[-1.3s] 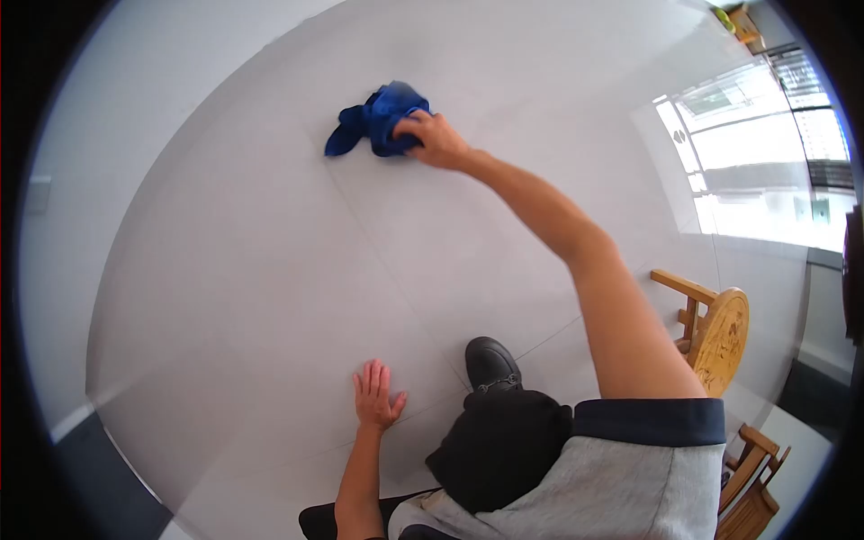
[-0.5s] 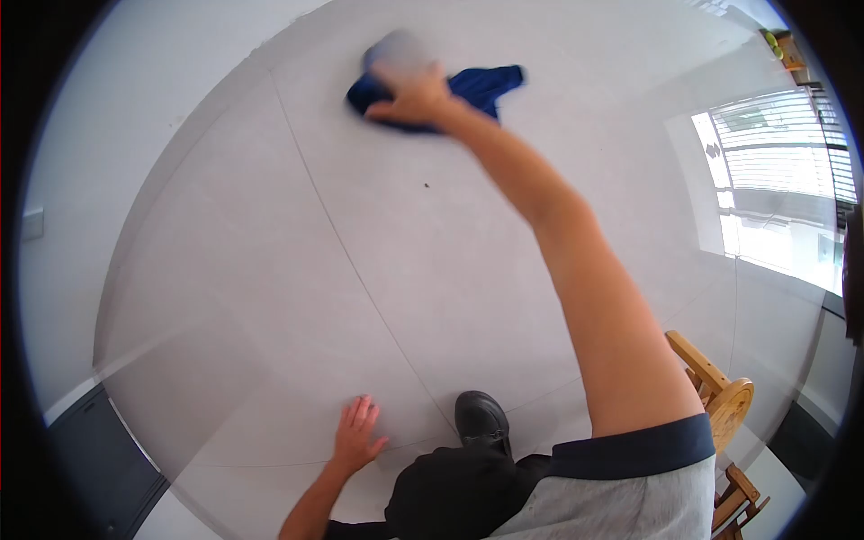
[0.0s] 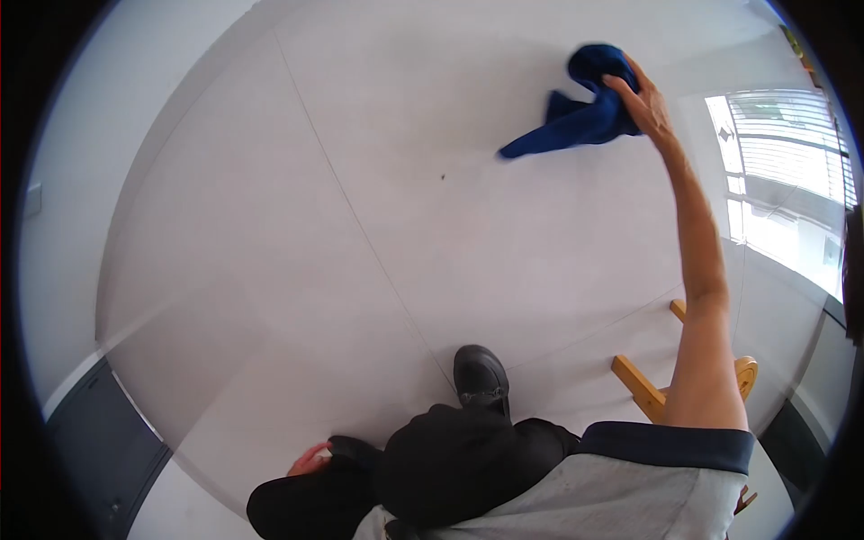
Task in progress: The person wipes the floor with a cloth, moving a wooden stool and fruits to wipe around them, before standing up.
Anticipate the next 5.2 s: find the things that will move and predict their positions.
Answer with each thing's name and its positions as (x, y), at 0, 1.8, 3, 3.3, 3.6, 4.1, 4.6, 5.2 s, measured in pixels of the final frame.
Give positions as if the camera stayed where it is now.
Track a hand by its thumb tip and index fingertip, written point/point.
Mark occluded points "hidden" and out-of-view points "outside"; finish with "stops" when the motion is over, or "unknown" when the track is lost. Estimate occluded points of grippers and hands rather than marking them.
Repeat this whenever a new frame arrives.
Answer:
dark blue cloth: (589, 105) (177, 240) (182, 146) (245, 91) (241, 96) (234, 103) (409, 197) (325, 37)
left hand: (324, 458)/(331, 446) (218, 266)/(208, 257) (200, 117)/(183, 107) (292, 75)/(268, 44) (272, 120)/(253, 82) (275, 101)/(244, 70) (400, 271)/(435, 230) (355, 59)/(332, 18)
right hand: (605, 78)/(619, 56) (167, 222)/(154, 217) (371, 128)/(371, 95) (363, 130)/(368, 96) (401, 157)/(383, 132) (528, 208)/(547, 185) (498, 207)/(519, 180) (499, 212)/(518, 183)

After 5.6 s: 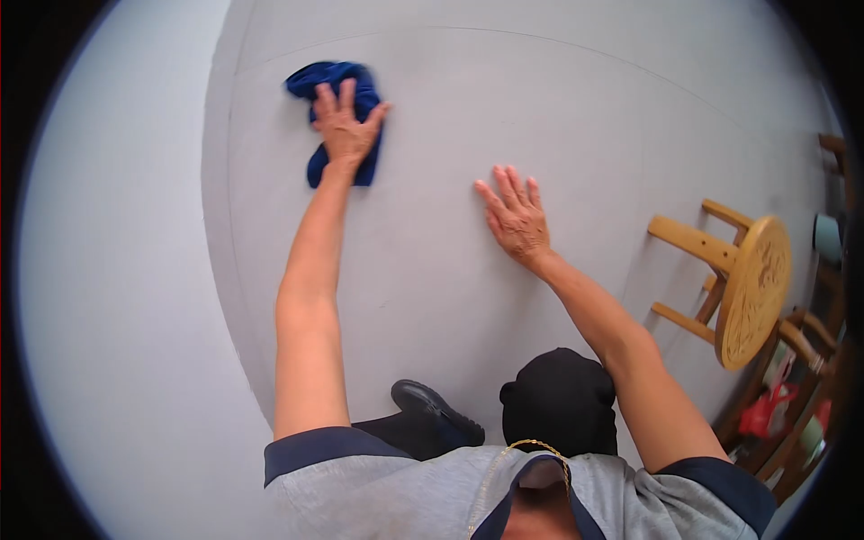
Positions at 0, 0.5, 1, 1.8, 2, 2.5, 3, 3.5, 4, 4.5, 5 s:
dark blue cloth: (343, 117) (527, 102) (266, 173) (279, 191) (280, 190) (283, 59) (539, 61) (586, 152) outside outside outside
left hand: (387, 107)/(350, 80) (534, 118)/(552, 94) (291, 164)/(259, 157) (311, 200)/(282, 182) (311, 199)/(281, 181) (304, 37)/(268, 35) (565, 91)/(573, 60) (408, 99)/(380, 65) (409, 121)/(372, 71) (409, 122)/(375, 70) (409, 134)/(379, 78)
right hand: (495, 208)/(484, 179) (497, 211)/(487, 187) (494, 204)/(477, 180) (627, 243)/(636, 221) (634, 228)/(647, 215) (604, 225)/(616, 202) (644, 136)/(659, 127) (569, 164)/(597, 136) outside (272, 23)/(259, 0) outside

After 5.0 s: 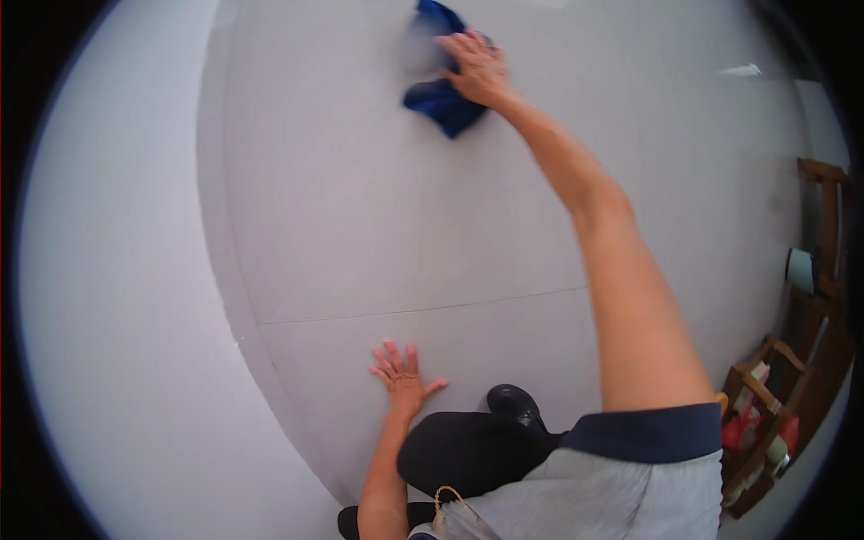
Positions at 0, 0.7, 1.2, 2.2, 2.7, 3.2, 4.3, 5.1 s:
dark blue cloth: (447, 73) (595, 226) (607, 300) (450, 38) (232, 120) (230, 118) outside outside
left hand: (447, 384)/(411, 343) (320, 245)/(310, 216) (341, 249)/(307, 191) (342, 263)/(306, 198) (339, 264)/(305, 201) (287, 442)/(304, 440) (180, 202)/(197, 185) (176, 68)/(158, 67)
right hand: (443, 68)/(441, 38) (593, 233)/(608, 207) (602, 299)/(632, 288) (425, 37)/(429, 13) (212, 161)/(206, 146) (224, 141)/(210, 143) (312, 32)/(308, 1) outside

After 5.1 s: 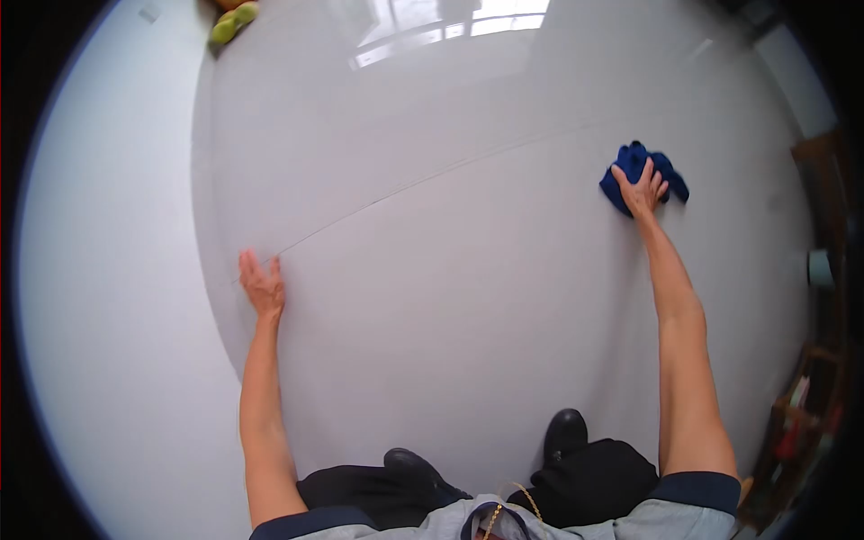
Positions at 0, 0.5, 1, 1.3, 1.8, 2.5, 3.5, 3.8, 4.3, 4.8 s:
dark blue cloth: (641, 178) (596, 133) (705, 143) (764, 246) (634, 51) (519, 197) (558, 195) (609, 125) (662, 131) (645, 126)
left hand: (270, 262)/(243, 253) (542, 289)/(513, 267) (613, 265)/(579, 232) (621, 263)/(593, 233) unknown
right hand: (613, 170)/(649, 158) (569, 150)/(583, 107) (702, 169)/(709, 134) (753, 244)/(769, 237) (612, 44)/(621, 31) (532, 230)/(499, 215) (529, 205)/(494, 189) (625, 141)/(613, 126) (663, 158)/(653, 137) (639, 155)/(633, 129)

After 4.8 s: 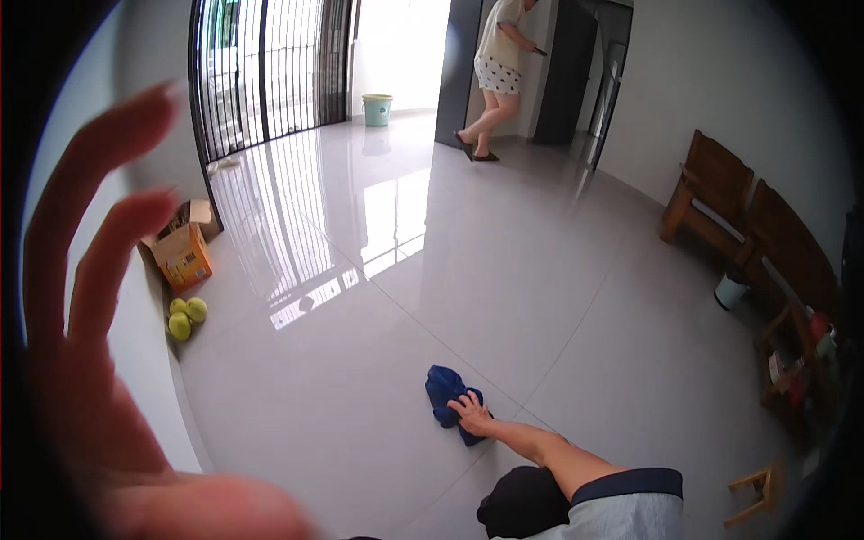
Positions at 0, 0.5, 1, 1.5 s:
left hand: (215, 517)/(99, 257) (176, 524)/(90, 448) unknown

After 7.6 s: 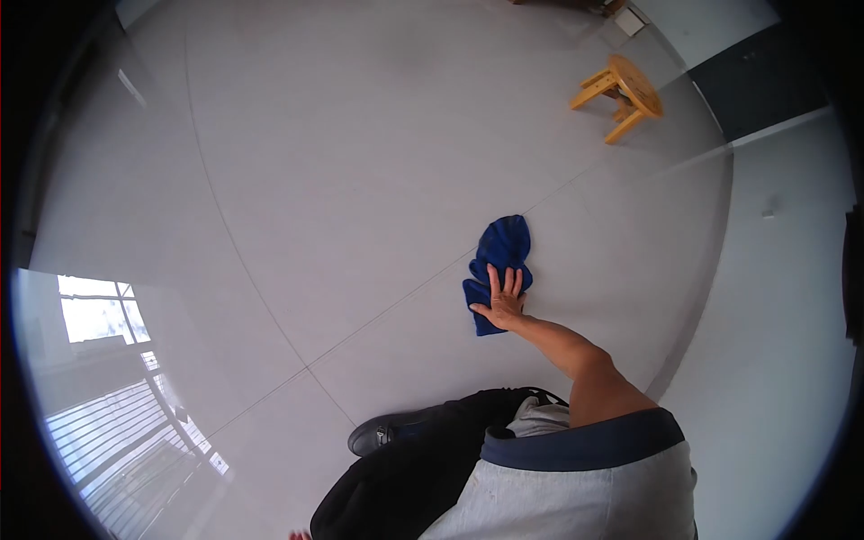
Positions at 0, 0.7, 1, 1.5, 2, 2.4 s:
dark blue cloth: hidden (500, 270) (502, 265) (497, 264) (564, 317) (492, 417)

